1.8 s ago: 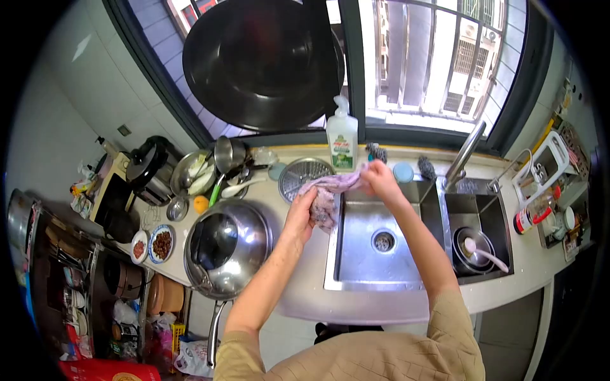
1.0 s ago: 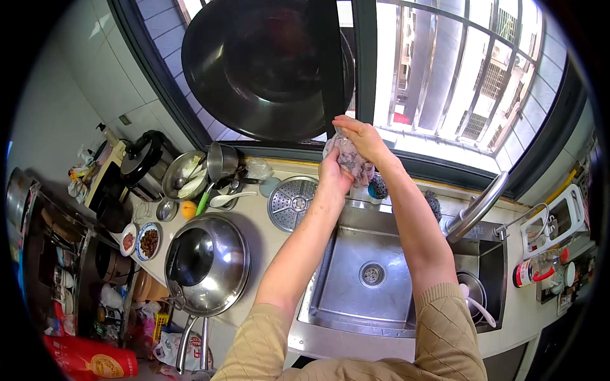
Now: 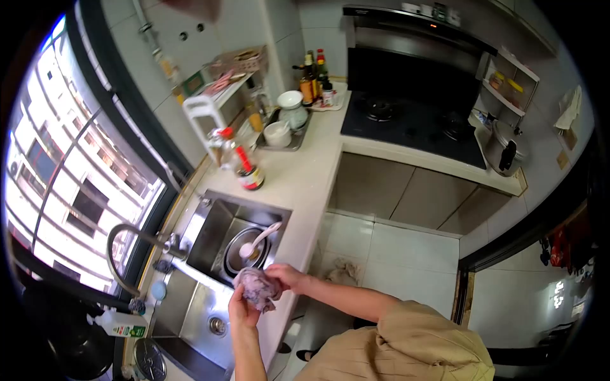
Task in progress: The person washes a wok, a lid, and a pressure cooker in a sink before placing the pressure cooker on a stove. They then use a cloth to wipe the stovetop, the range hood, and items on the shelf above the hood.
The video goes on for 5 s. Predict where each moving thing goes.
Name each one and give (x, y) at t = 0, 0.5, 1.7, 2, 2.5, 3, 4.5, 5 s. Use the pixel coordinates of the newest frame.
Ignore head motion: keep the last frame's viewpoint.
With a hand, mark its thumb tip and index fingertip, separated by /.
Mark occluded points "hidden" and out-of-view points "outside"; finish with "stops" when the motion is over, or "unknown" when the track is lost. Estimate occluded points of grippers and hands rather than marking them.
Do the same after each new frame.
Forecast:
pink-purple cleaning cloth: (257, 288) (395, 177) (414, 112) (412, 106) (409, 124) (357, 119) (429, 98) (403, 58)
left hand: (241, 284)/(249, 276) (384, 165)/(390, 167) (412, 118)/(412, 112) (411, 113)/(410, 107) (404, 131)/(404, 130) (356, 128)/(354, 125) (427, 96)/(428, 93) (396, 62)/(398, 58)
right hand: (265, 272)/(263, 275) (411, 163)/(401, 165) (416, 116)/(416, 109) (415, 111)/(414, 104) (407, 129)/(406, 123) (355, 134)/(357, 118) (431, 102)/(430, 99) (400, 64)/(399, 59)

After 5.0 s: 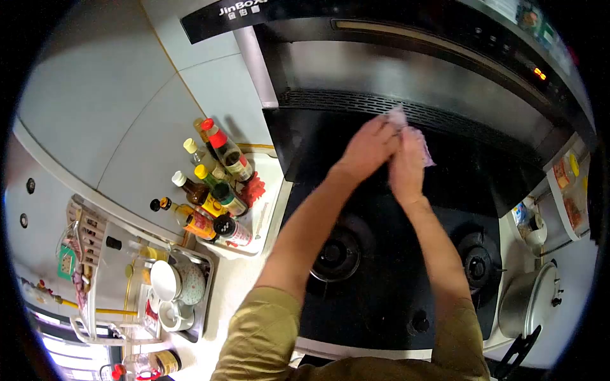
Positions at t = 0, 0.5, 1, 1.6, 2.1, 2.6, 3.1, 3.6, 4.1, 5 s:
pink-purple cleaning cloth: (410, 133) (344, 164) (508, 159) (456, 168) (318, 155) (425, 172) (522, 192) (463, 180) (511, 139) (348, 91)
left hand: (387, 147)/(395, 136) (321, 174)/(327, 164) (500, 169)/(507, 157) (445, 184)/(454, 175) (311, 179)/(298, 157) (427, 183)/(419, 164) (514, 208)/(518, 199) (459, 202)/(462, 188) (517, 151)/(507, 142) (332, 96)/(321, 98)
right hand: (397, 149)/(397, 132) (345, 184)/(333, 170) (481, 173)/(491, 159) (435, 181)/(452, 170) (323, 172)/(309, 159) (425, 191)/(422, 173) (493, 189)/(503, 185) (436, 186)/(442, 174) (513, 151)/(514, 141) (341, 107)/(342, 99)

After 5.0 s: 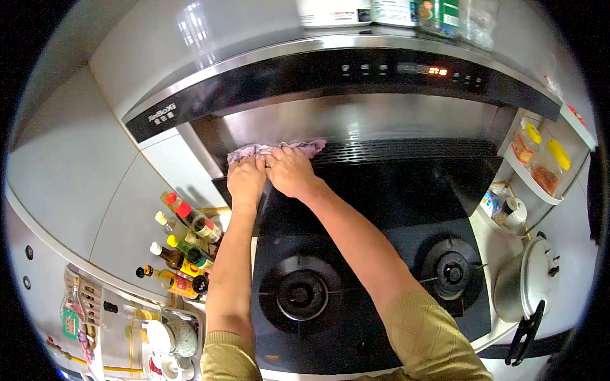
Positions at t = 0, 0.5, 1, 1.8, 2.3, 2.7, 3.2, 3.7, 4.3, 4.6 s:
pink-purple cleaning cloth: (276, 150) (435, 131) (422, 110) (293, 144) (450, 136) (401, 149) (563, 81) (501, 50) (533, 69) (527, 67)
left hand: (264, 159)/(256, 161) (439, 147)/(437, 134) (423, 136)/(420, 116) (301, 151)/(287, 154) (455, 152)/(450, 141) (384, 157)/(381, 158) (556, 95)/(564, 83) (511, 61)/(492, 55) (547, 88)/(530, 76) (531, 78)/(515, 63)
right hand: (271, 168)/(272, 159) (446, 146)/(447, 133) (420, 123)/(438, 105) (310, 164)/(313, 140) (453, 144)/(458, 135) (419, 156)/(410, 148) unknown

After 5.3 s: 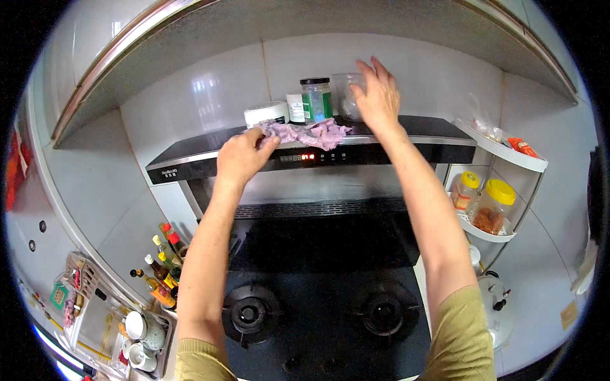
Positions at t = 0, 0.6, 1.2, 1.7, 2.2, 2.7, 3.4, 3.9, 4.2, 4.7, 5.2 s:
pink-purple cleaning cloth: (305, 133) (369, 123) (371, 110) (359, 121) (284, 116) (317, 110) (179, 144) (210, 127) (220, 127) (227, 131) (264, 123)
clear plastic container: (350, 97) (419, 100) stops
green-label jar with black lid: (316, 100) (316, 100) (316, 100) (316, 100) (316, 100) (362, 93) (353, 95) stops
wide shallow white tub: (266, 114) (266, 114) (266, 114) (266, 114) (266, 114) (266, 114) (266, 114) (266, 114) (266, 114) (279, 121) (346, 116)
left hand: (276, 138)/(260, 139) (374, 132)/(367, 124) (370, 119)/(365, 112) (363, 133)/(362, 129) (286, 133)/(284, 132) (329, 120)/(324, 117) (183, 153)/(186, 150) (219, 133)/(219, 133) (225, 136)/(226, 136) (227, 135)/(228, 133) (264, 127)/(264, 126)
right hand: (351, 87)/(356, 69) (419, 94)/(414, 72) (381, 116)/(375, 116) (373, 132)/(367, 125) (290, 132)/(290, 125) (340, 117)/(341, 116) (191, 151)/(199, 151) (227, 132)/(231, 130) (227, 122)/(238, 117) (273, 124)/(280, 110) (344, 120)/(347, 105)

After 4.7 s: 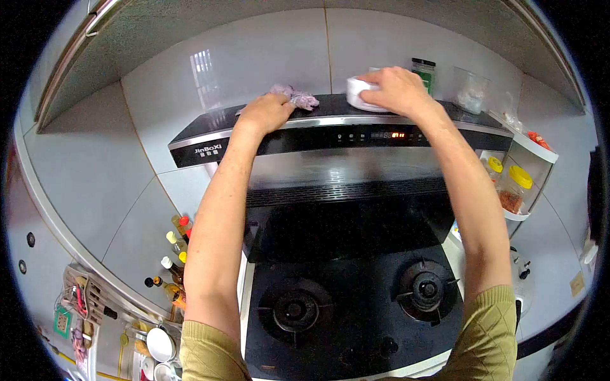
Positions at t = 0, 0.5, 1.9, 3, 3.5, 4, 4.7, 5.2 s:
pink-purple cleaning cloth: (291, 99) (338, 94) (361, 87) (349, 90) (314, 87) (378, 67) (379, 89) (307, 91)
wide shallow white tub: (370, 93) (436, 100) (363, 100) (457, 104) stops
taller white jar: (379, 73) (379, 73) (379, 73) (379, 73) (370, 90) (372, 92) (410, 91) (418, 91)
left hand: (295, 104)/(288, 102) (342, 98)/(334, 98) (368, 75)/(356, 73) (375, 101)/(366, 95) (315, 81)/(313, 79) (375, 69)/(369, 65) (388, 97)/(385, 91) (295, 99)/(303, 88)
right hand: (367, 96)/(366, 82) (436, 104)/(432, 89) (382, 74)/(375, 75) (424, 85)/(423, 70) (364, 87)/(365, 73) (370, 96)/(402, 50) (407, 94)/(427, 72) (413, 92)/(420, 68)

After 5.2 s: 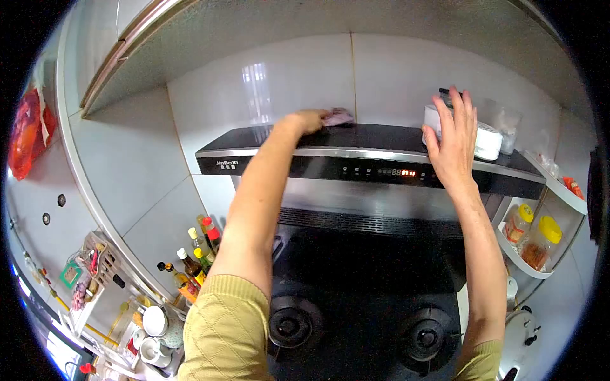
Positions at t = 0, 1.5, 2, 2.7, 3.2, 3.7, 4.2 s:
pink-purple cleaning cloth: (334, 117) (223, 149) (238, 172) (293, 194) (364, 215) (280, 207) (370, 215)
left hand: (321, 125)/(331, 114) (226, 181)/(227, 168) (236, 202)/(235, 187) (301, 212)/(298, 197) (370, 228)/(365, 217) (277, 214)/(275, 208) (366, 222)/(372, 214)
right hand: (428, 126)/(435, 99) (230, 176)/(218, 161) (240, 192)/(230, 182) (307, 203)/(296, 190) (377, 223)/(379, 215) (281, 213)/(281, 206) (381, 223)/(381, 221)

